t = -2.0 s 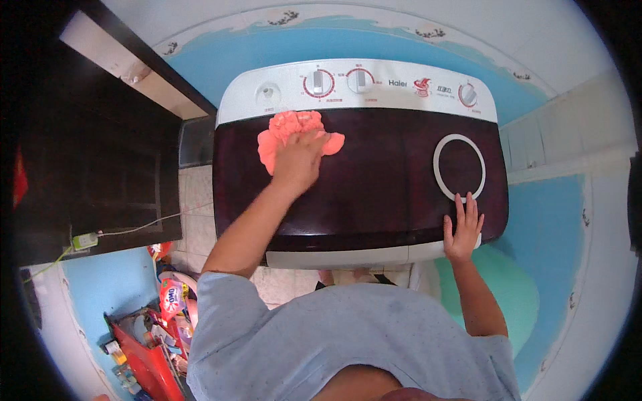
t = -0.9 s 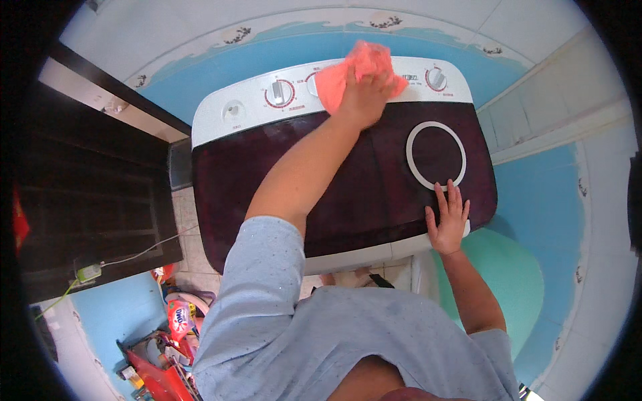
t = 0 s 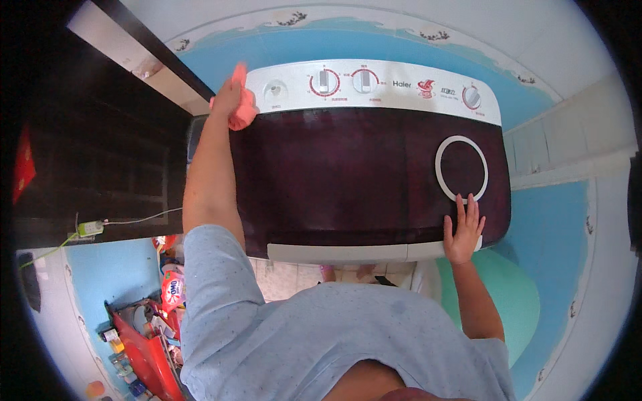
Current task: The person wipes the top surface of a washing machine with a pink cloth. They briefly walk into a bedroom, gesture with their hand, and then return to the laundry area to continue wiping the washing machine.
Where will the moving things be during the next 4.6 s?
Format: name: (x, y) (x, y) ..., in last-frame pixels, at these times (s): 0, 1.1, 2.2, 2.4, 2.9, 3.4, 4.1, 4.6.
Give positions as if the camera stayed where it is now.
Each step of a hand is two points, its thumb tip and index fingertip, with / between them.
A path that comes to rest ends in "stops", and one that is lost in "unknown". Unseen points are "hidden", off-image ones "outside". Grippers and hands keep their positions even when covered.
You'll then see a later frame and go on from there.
pink cloth: (239, 100) (417, 82) (478, 132) (486, 136) (387, 150) (344, 182) (339, 209) (355, 210)
left hand: (237, 80)/(232, 77) (429, 102)/(440, 87) (488, 158)/(494, 150) (494, 159)/(497, 152) (406, 174)/(411, 158) (371, 206)/(376, 185) (357, 236)/(359, 219) (370, 232)/(373, 222)
right hand: (448, 217)/(459, 196) (440, 219)/(455, 196) (438, 218)/(453, 196) (438, 219)/(453, 197) (442, 215)/(455, 194) (444, 213)/(457, 192) (442, 206)/(455, 186) (444, 204)/(456, 184)

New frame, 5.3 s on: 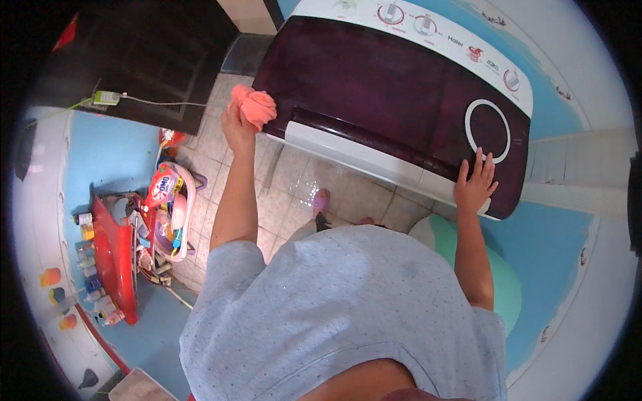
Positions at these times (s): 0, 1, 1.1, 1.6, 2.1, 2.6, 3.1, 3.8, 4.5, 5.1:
pink cloth: (254, 106) (404, 135) (430, 145) (428, 121) (426, 113) (509, 158) (515, 97) (497, 167) (482, 192) (475, 193)
left hand: (244, 112)/(241, 103) (421, 156)/(432, 136) (445, 156)/(458, 136) (434, 205)/(451, 191) (433, 198)/(452, 183) (431, 205)/(454, 187) (431, 206)/(464, 199) (434, 205)/(459, 196) (436, 203)/(464, 176) (419, 196)/(450, 154)

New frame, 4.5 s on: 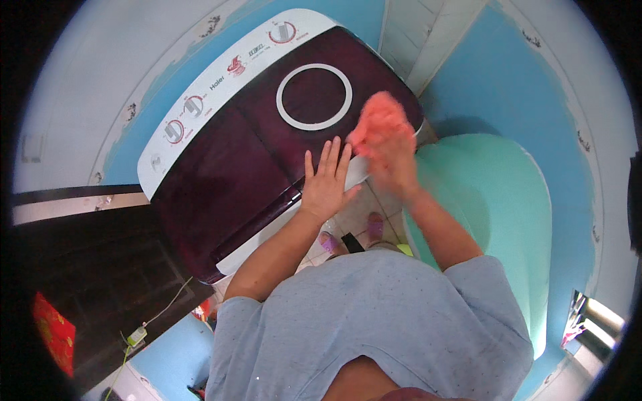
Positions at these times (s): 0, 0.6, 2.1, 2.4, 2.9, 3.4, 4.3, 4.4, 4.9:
pink cloth: (382, 127) (380, 135) (387, 112) (319, 152) (339, 68) (278, 135) (233, 79) (241, 98) (264, 70)
left hand: (358, 187)/(346, 146) (340, 200)/(314, 151) (320, 214)/(321, 174) (320, 214)/(319, 176) (326, 213)/(325, 176) (330, 213)/(327, 177) stops
right hand: (371, 156)/(364, 142) (356, 151)/(361, 143) (371, 120)/(374, 98) (316, 171)/(301, 152) (316, 74)/(315, 61) (280, 166)/(262, 159) (215, 97)/(205, 83) (225, 121)/(212, 107) (253, 87)/(241, 71)

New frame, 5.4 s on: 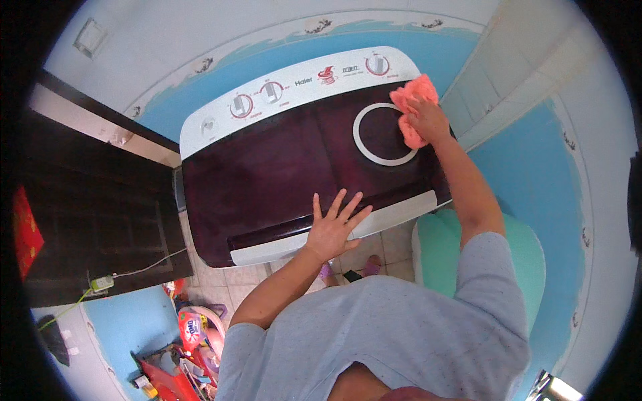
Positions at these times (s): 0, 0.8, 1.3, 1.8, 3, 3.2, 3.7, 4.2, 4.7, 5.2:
pink cloth: (415, 107) (377, 172) (440, 144) (441, 145) (392, 133) (333, 144) (386, 107) (295, 179) (290, 174) (214, 193)
left hand: (358, 242)/(369, 209) (367, 234)/(360, 189) unknown
right hand: (405, 116)/(403, 101) (370, 201)/(370, 180) (431, 144)/(442, 131) (433, 142)/(443, 128) (378, 142)/(377, 125) (329, 167)/(317, 150) (370, 103)/(378, 92) (303, 174)/(291, 151) (385, 176)/(385, 154) (386, 177)/(386, 154)

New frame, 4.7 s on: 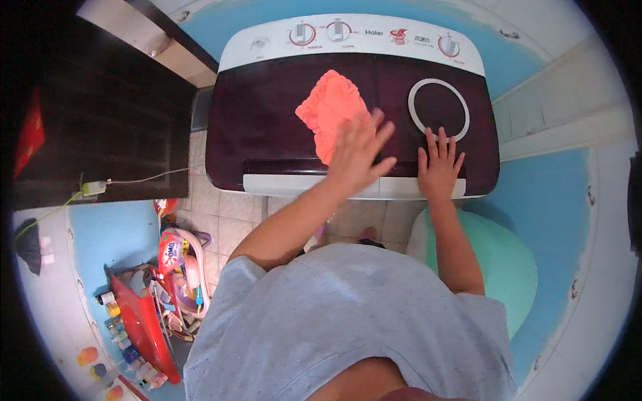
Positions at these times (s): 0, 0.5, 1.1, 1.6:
pink cloth: (333, 113) (243, 112) (239, 147) (340, 150)
left hand: (391, 166)/(387, 129) (282, 120)/(270, 106) (266, 163)/(262, 143) (354, 176)/(363, 163)

